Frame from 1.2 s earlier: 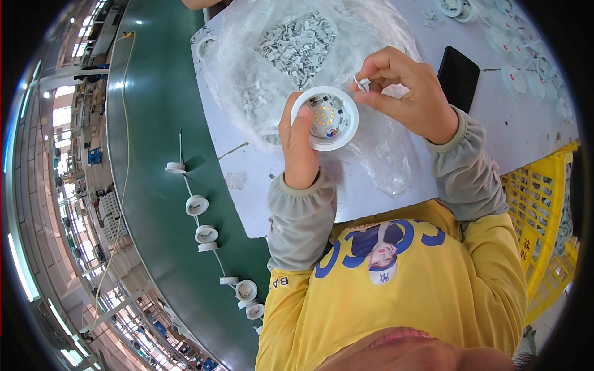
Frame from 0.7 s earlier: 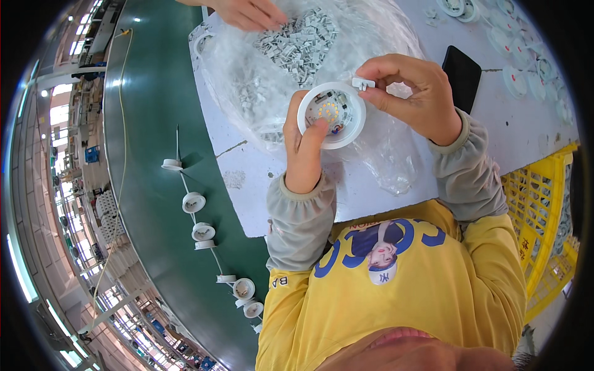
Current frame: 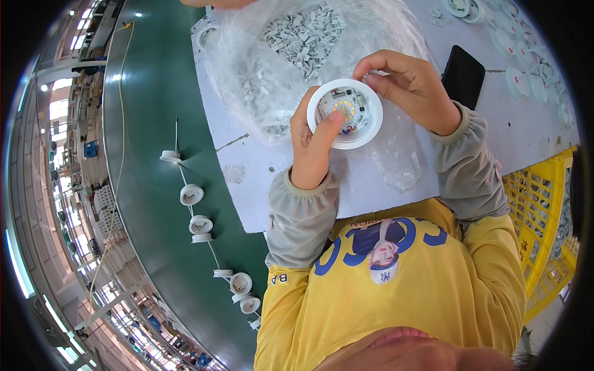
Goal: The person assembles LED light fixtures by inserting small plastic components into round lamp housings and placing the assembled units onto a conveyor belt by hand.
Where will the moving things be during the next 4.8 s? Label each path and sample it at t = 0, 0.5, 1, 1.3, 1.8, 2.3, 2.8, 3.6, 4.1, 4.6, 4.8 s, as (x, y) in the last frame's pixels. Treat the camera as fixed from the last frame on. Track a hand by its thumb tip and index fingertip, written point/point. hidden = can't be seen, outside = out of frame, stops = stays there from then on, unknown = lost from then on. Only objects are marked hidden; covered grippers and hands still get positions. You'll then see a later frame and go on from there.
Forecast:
round white LED lamp housing: (344, 114) (366, 130) (359, 134) (368, 138) (370, 146) (370, 148) (377, 155) (382, 157) (383, 165) (382, 170) (383, 173)
small white plastic connector: (363, 79) (372, 95) (375, 90) (367, 98) (368, 102) (358, 109) (369, 117) hidden hidden hidden hidden
left hand: (338, 108)/(341, 98) (362, 118)/(362, 115) (354, 120)/(355, 119) (363, 123)/(362, 123) (366, 133)/(364, 130) (364, 134)/(359, 119) (370, 142)/(372, 130) (374, 147)/(375, 135) (364, 149)/(376, 143) (362, 154)/(377, 149) (362, 154)/(376, 151)
right hand: (371, 80)/(357, 76) (377, 89)/(372, 91) (386, 88)/(381, 86) (379, 99)/(377, 96) (382, 110)/(375, 104) (388, 115)/(382, 110) (392, 124)/(387, 119) (384, 145)/(389, 137) (389, 153)/(395, 149) (387, 161)/(400, 155) (386, 163)/(397, 157)

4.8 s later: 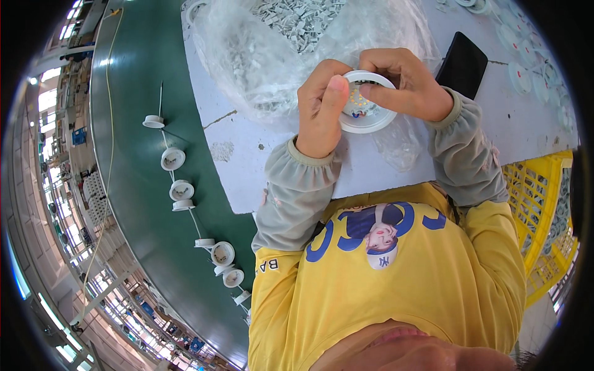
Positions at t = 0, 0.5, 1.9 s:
round white LED lamp housing: (364, 102) (347, 100) (360, 121)
left hand: (340, 77)/(355, 83) (304, 74)/(333, 75) (351, 82)/(363, 77)
right hand: (366, 93)/(378, 90) (382, 79)/(373, 92) (390, 149)/(386, 102)

